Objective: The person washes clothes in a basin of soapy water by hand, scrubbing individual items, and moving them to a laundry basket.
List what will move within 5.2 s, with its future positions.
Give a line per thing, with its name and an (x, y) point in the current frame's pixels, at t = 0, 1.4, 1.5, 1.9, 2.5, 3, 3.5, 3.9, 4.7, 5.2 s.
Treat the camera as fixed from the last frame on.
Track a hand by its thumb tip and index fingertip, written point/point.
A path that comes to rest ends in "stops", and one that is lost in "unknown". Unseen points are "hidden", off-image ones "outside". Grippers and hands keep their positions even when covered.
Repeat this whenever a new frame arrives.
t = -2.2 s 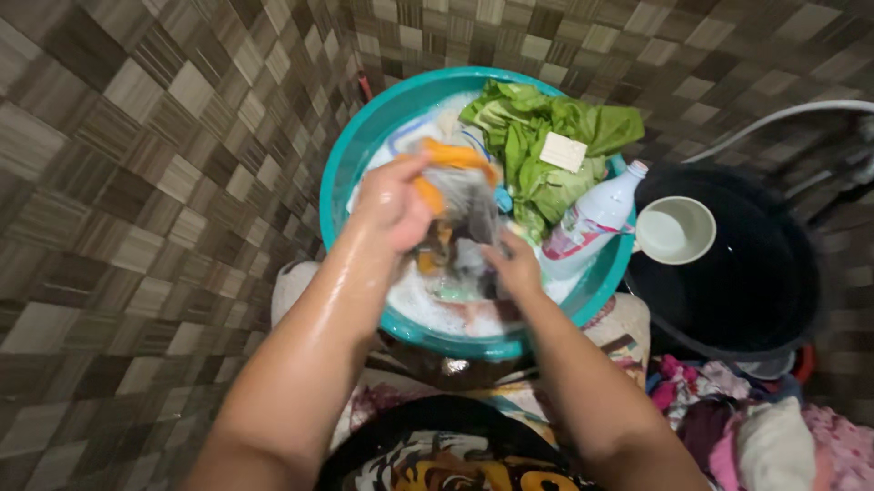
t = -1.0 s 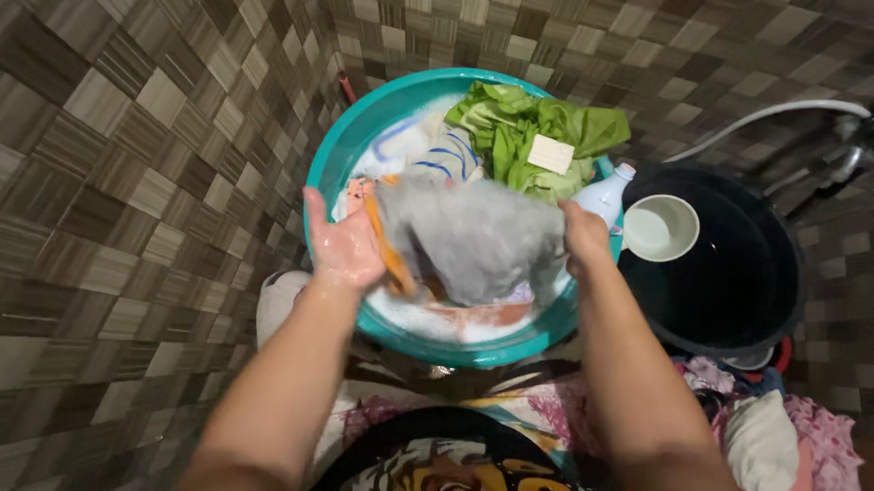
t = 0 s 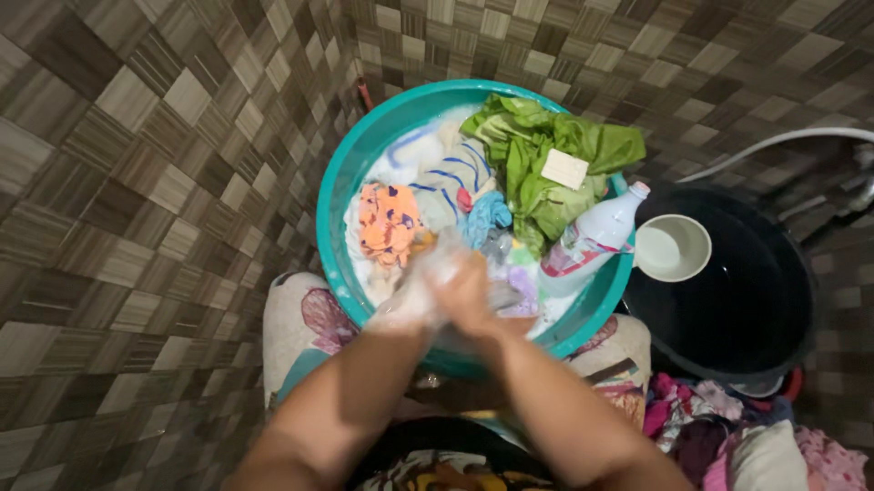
grey garment with orange trim: (448, 266) (455, 255) (450, 252) (444, 270) (459, 261) (466, 254) (463, 230) (431, 266) (492, 257) (498, 264)
left hand: (443, 245)/(463, 244) (457, 241)/(469, 239) (439, 217)/(452, 206) (445, 248)/(464, 246) (450, 232)/(476, 241) (401, 204)/(423, 205) (450, 180)/(454, 167) (448, 234)/(459, 231) (525, 175)/(536, 187) (498, 243)/(481, 213)
right hand: (433, 275)/(443, 269) (438, 269)/(478, 218) (463, 273)/(486, 224) (395, 305)/(391, 294) (444, 256)/(461, 256) (527, 224)/(525, 236) (471, 251)/(497, 223) (382, 301)/(389, 283) (543, 238)/(549, 217) (564, 187)/(549, 180)

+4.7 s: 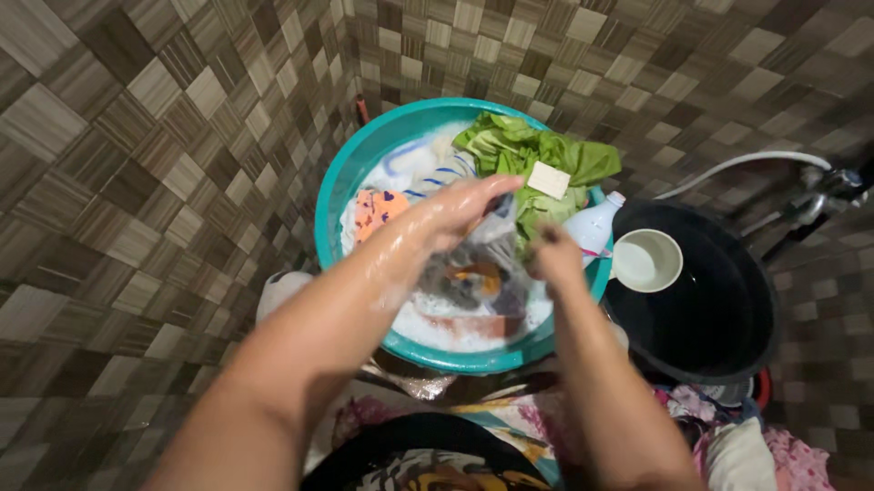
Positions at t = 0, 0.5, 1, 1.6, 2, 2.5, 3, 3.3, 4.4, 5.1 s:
grey garment with orange trim: (483, 259) (490, 263) (467, 309) (458, 295) (450, 282) (565, 171) (525, 220) (501, 194) (535, 228) (490, 263)
left hand: (519, 179)/(527, 192) (493, 240)/(476, 215) (445, 331)/(436, 326) (428, 339)/(418, 338) (456, 252)/(462, 241) (492, 252)/(457, 200) (532, 194)/(541, 180) (484, 147)/(502, 152) (540, 218)/(531, 198) (531, 182)/(531, 207)
right hand: (531, 244)/(537, 225) (554, 191)/(540, 185) (470, 348)/(487, 333) (467, 339)/(472, 322) (455, 269)/(470, 278) (647, 90)/(627, 99) (491, 272)/(551, 196) (515, 209)/(521, 195) (590, 209)/(530, 200) (477, 270)/(468, 266)

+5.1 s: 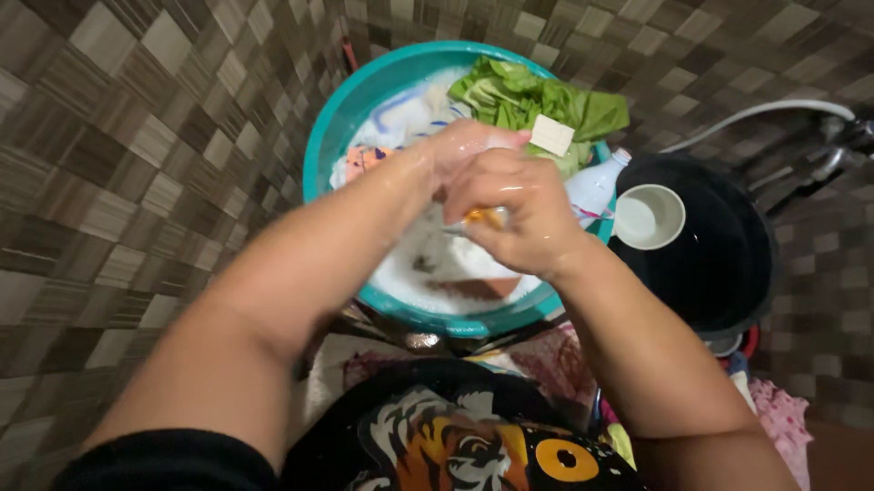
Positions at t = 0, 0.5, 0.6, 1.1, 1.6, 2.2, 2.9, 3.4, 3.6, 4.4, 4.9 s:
grey garment with orange trim: (481, 218) (449, 240) (445, 242) (553, 236) (723, 430) outside hidden hidden hidden hidden hidden
orange butterfly-print garment: (363, 161) (363, 161) (363, 161) (363, 161) (363, 161) (363, 161) (382, 163) (444, 137) (479, 117) (483, 220) (455, 229)
left hand: (523, 132)/(523, 159) (511, 190)/(491, 205) (509, 199)/(485, 210) (531, 180)/(538, 199) (732, 386)/(709, 365) (765, 467)/(748, 476) (404, 204)/(387, 181) (455, 164)/(448, 167) (471, 130)/(485, 111) (460, 225)/(488, 238) (436, 218)/(441, 241)
right hand: (467, 226)/(457, 221) (425, 274)/(421, 267) (418, 277)/(416, 271) (604, 238)/(601, 230) (748, 458)/(766, 450) (720, 483)/(763, 471) (438, 268)/(448, 231) (451, 236)/(480, 201) (454, 228)/(471, 208) (462, 211)/(459, 207) (478, 248)/(481, 242)

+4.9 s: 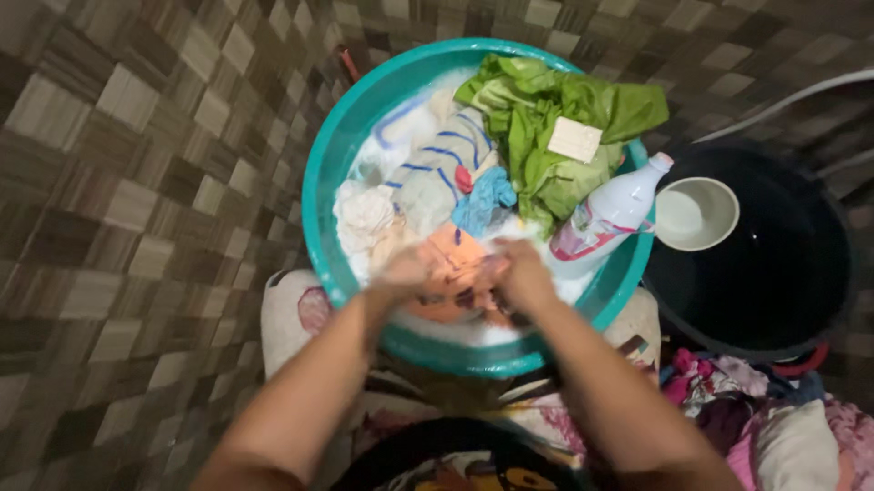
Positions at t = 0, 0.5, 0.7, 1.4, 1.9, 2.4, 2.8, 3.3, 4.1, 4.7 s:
orange butterfly-print garment: (457, 276) (463, 305) (457, 262) (485, 265) (468, 269) (451, 293) (446, 306) (450, 319) (392, 328) (409, 284)
left hand: (444, 247)/(451, 269) (466, 294)/(464, 300) (455, 243)/(467, 250) (473, 238)/(490, 256) (420, 223)/(461, 232) (342, 279)/(423, 221) (335, 294)/(413, 236) (343, 301)/(416, 245) (362, 285)/(427, 239) (380, 255)/(437, 220)
right hand: (493, 271)/(497, 262) (461, 275)/(468, 254) (464, 266)/(471, 245) (466, 227)/(473, 236) (547, 219)/(531, 243) (552, 215)/(522, 224) (547, 260)/(510, 264) (570, 241)/(533, 234) (484, 319)/(493, 302) (500, 302)/(510, 279)

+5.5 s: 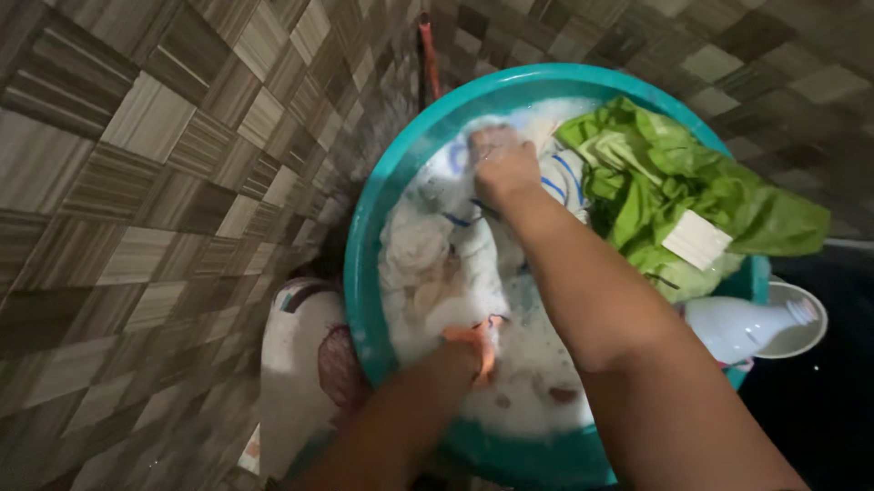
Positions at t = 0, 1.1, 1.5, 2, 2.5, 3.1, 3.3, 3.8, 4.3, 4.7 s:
orange butterfly-print garment: (475, 344) (537, 426) outside outside (468, 464) (480, 387) (490, 398) (491, 414) (481, 447) (489, 431)
blue scrub brush: (471, 147) outside outside hidden outside outside outside outside outside outside
left hand: (380, 241)/(441, 206) (453, 403)/(523, 340) (482, 478)/(565, 398) (499, 451)/(582, 380) (486, 410)/(561, 354) (485, 408)/(557, 357) (484, 410)/(554, 359) (484, 412)/(556, 363) (493, 411)/(560, 367) (492, 409)/(560, 366)
right hand: (483, 167)/(474, 140) (535, 326)/(545, 307) (511, 408)/(531, 390) (521, 449)/(534, 413) (501, 417)/(519, 384) (581, 327)/(537, 316) (567, 348)/(552, 327) (567, 370)/(575, 348) (528, 419)/(550, 400) (568, 359)/(579, 348)

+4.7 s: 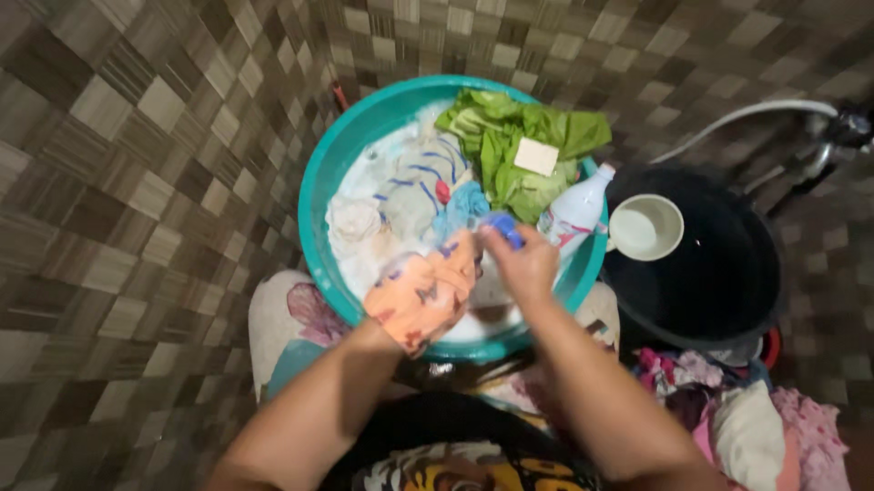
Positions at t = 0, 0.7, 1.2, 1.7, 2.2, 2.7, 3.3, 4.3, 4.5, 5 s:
orange butterfly-print garment: (423, 292) (416, 300) (421, 295) (442, 267) (424, 281) (430, 273) (418, 278) (413, 289) (422, 242) (433, 249)
blue scrub brush: (501, 229) (414, 290) (410, 295) (398, 306) (491, 238) (543, 202) (491, 222) (475, 249) (445, 291) (516, 281)
right hand: (471, 232)/(483, 231) (408, 306)/(438, 296) (403, 315)/(428, 301) (398, 318)/(419, 309) (498, 243)/(484, 244) (525, 215)/(534, 207) (468, 226)/(485, 230) (457, 282)/(467, 271) (444, 322)/(455, 320) (502, 280)/(510, 279)

